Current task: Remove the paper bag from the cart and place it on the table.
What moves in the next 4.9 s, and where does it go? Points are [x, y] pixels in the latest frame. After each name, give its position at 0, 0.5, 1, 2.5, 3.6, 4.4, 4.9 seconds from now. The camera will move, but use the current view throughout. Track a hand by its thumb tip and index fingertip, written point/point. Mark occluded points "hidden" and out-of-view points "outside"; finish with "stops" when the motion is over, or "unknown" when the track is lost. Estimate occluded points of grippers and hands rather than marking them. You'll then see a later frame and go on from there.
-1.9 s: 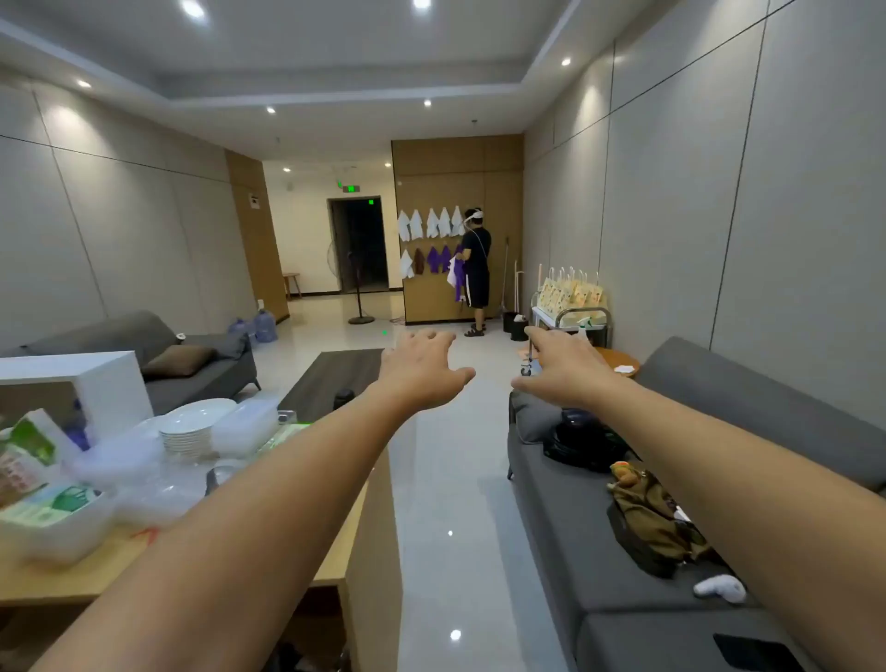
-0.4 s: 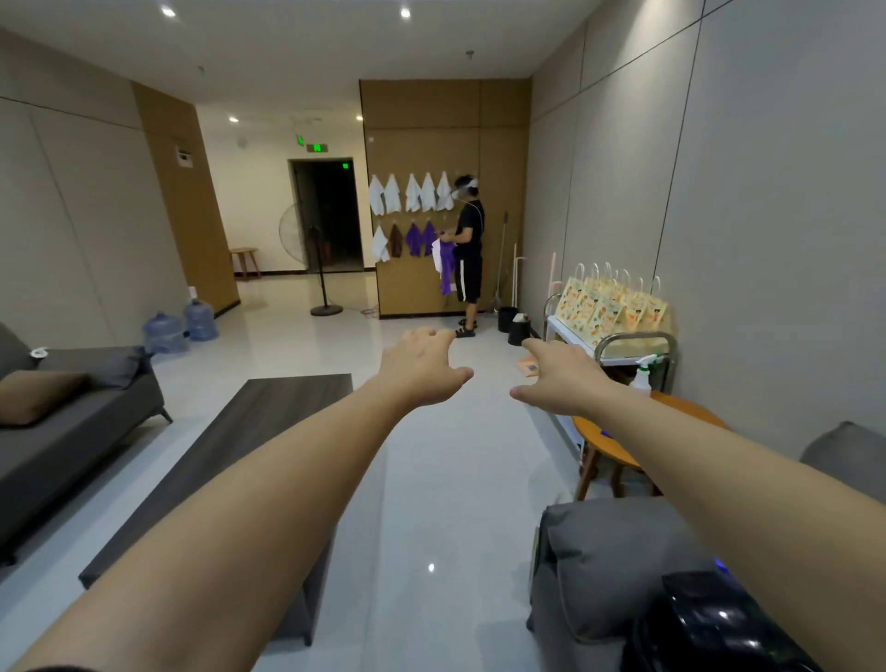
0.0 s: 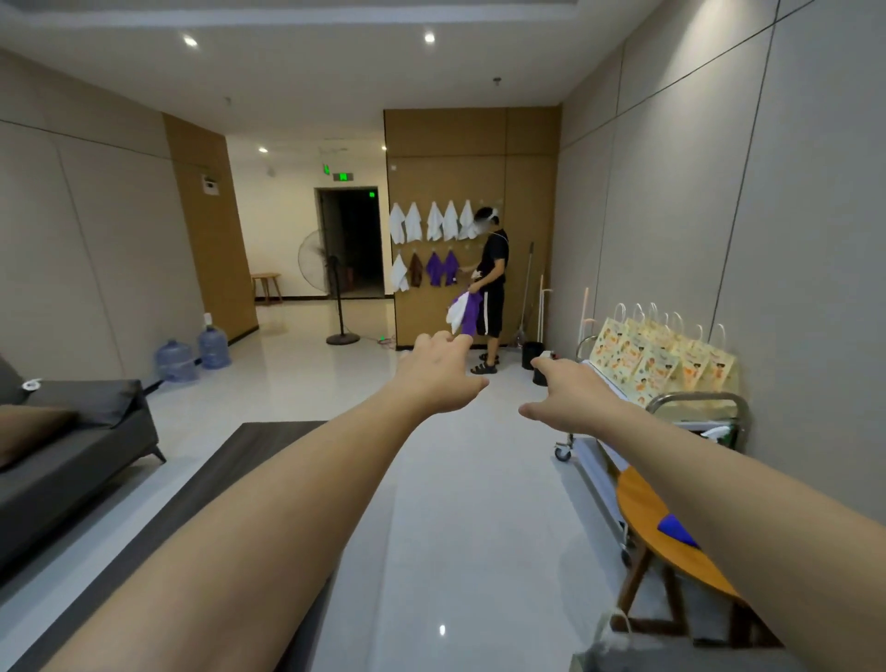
left hand: [489, 375]/[469, 343] [469, 326]/[459, 310] [484, 310]/[482, 297] [554, 301]/[559, 297] [620, 300]/[621, 303] [630, 311]/[634, 312] [617, 315]/[616, 320]
right hand: [513, 407]/[531, 360] [485, 350]/[498, 326] [499, 322]/[513, 309] [562, 312]/[577, 309] [625, 319]/[634, 316] [613, 302]/[618, 306] [611, 303]/[611, 300]

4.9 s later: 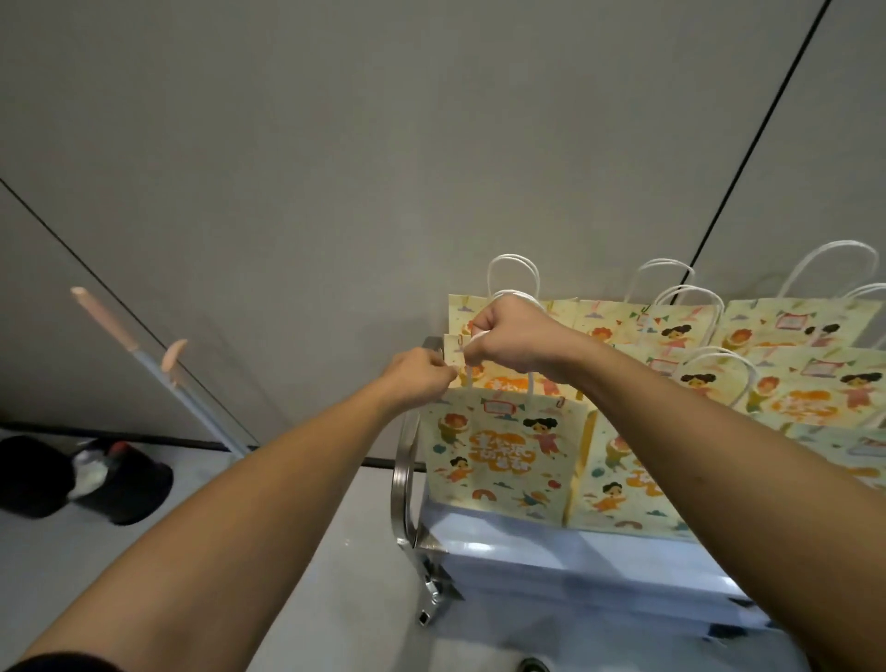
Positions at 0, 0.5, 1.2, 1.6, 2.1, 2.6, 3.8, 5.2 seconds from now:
yellow cartoon-print paper bag: [501, 454] [485, 496] outside hidden hidden hidden hidden hidden
left hand: [456, 365]/[453, 376] [444, 389]/[442, 399] outside unknown
right hand: [467, 362]/[487, 357] [436, 392]/[450, 401] unknown

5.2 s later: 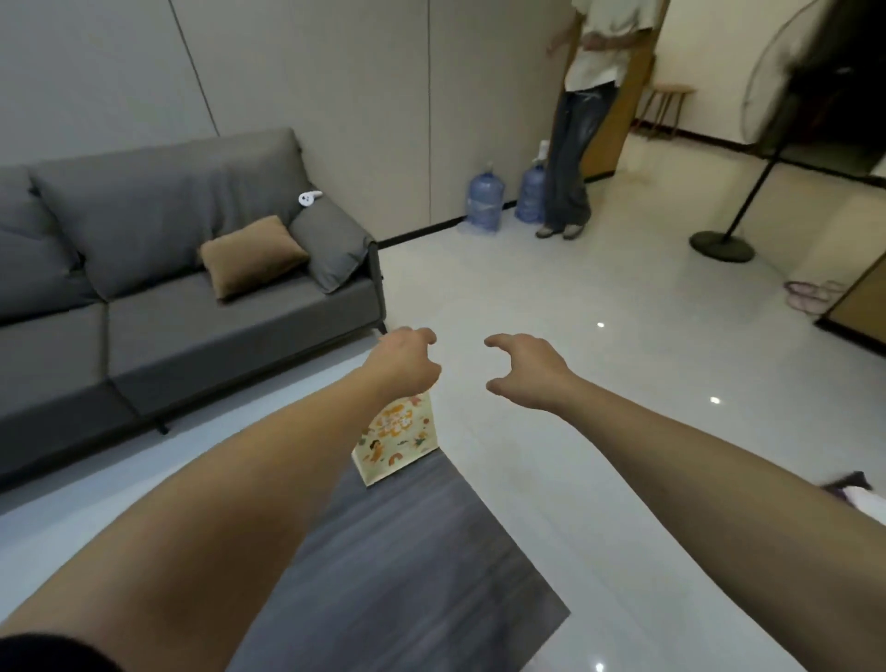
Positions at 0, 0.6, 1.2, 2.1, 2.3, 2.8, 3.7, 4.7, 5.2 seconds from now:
left hand: [432, 363]/[429, 334] outside unknown
right hand: [496, 382]/[488, 339] outside unknown

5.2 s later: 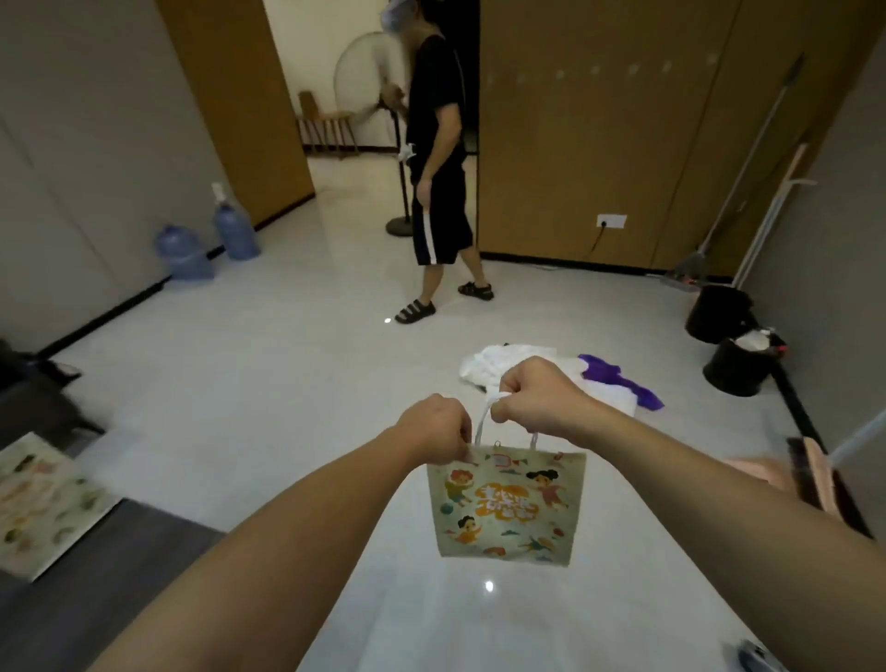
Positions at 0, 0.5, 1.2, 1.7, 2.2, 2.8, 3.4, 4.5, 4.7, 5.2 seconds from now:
yellow cartoon-print paper bag: [507, 503] [235, 525] [81, 519] [39, 510] [33, 519] [45, 521] stops
left hand: [472, 454]/[463, 446] [157, 517]/[150, 519] outside outside outside outside outside outside outside outside
right hand: [498, 416]/[515, 410] [168, 459]/[178, 440] outside outside outside outside outside outside outside outside

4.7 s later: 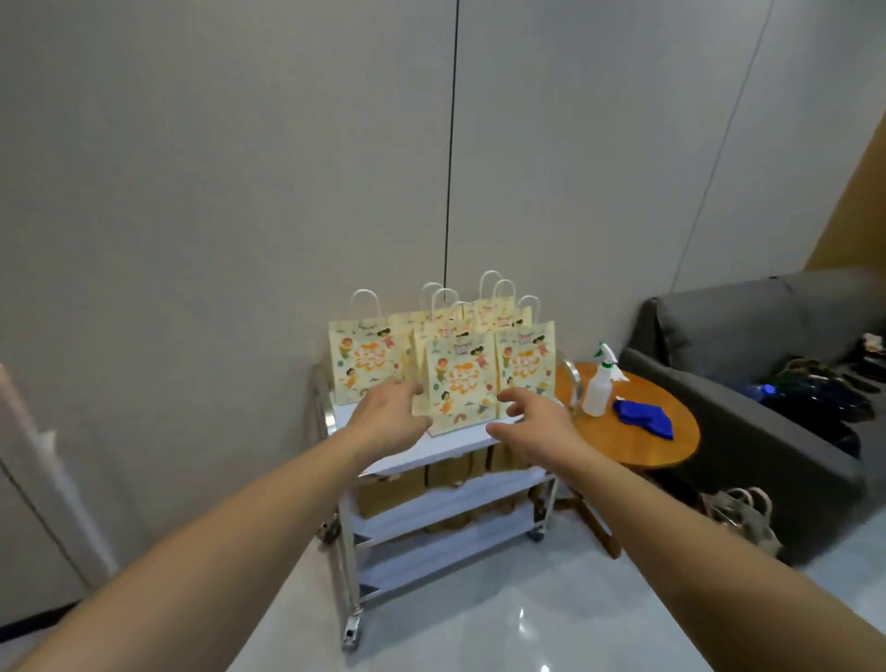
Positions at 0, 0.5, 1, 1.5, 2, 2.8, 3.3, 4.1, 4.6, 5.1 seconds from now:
yellow cartoon-print paper bag: [367, 359] [367, 359] [367, 359] [367, 359] [364, 339] [468, 270] [719, 381] outside hidden hidden
left hand: [430, 416]/[420, 386] [401, 333]/[384, 315] [362, 318]/[347, 305] [334, 313]/[320, 308] [345, 301]/[333, 292] [456, 185]/[465, 186] [718, 272]/[734, 280] outside unknown
right hand: [487, 421]/[500, 389] [451, 324]/[453, 306] [400, 318]/[400, 307] [364, 298]/[360, 284] [356, 261]/[357, 262] [490, 155]/[490, 153] [769, 238]/[765, 236] outside unknown

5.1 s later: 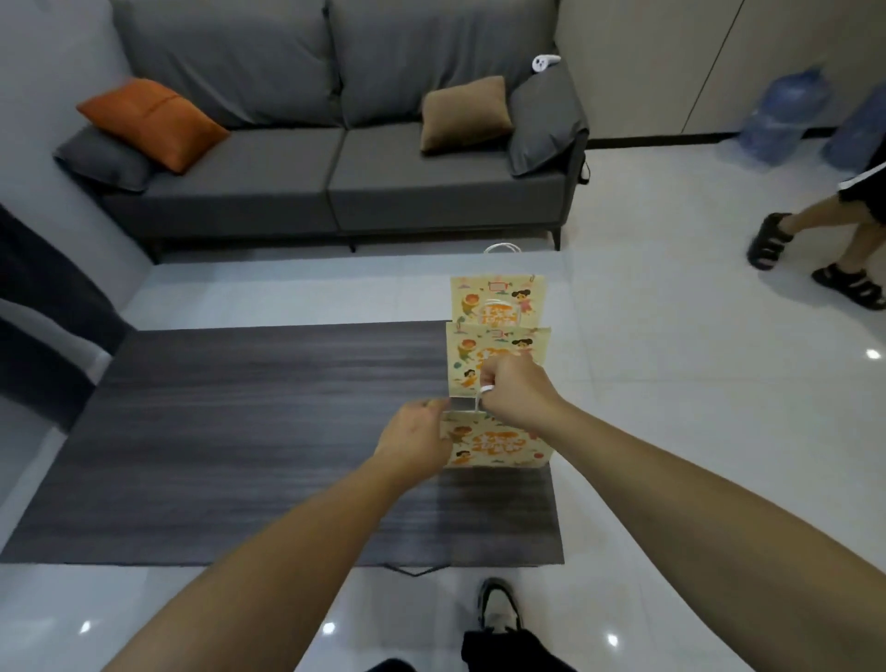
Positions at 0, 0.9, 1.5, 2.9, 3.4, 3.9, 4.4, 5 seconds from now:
yellow cartoon-print paper bag: [496, 441] [480, 391] [489, 399] hidden hidden hidden hidden hidden
left hand: [447, 433]/[447, 399] [450, 396]/[452, 361] [473, 367]/[472, 341] unknown
right hand: [493, 399]/[487, 397] [503, 351]/[496, 342] [509, 351]/[509, 327] unknown

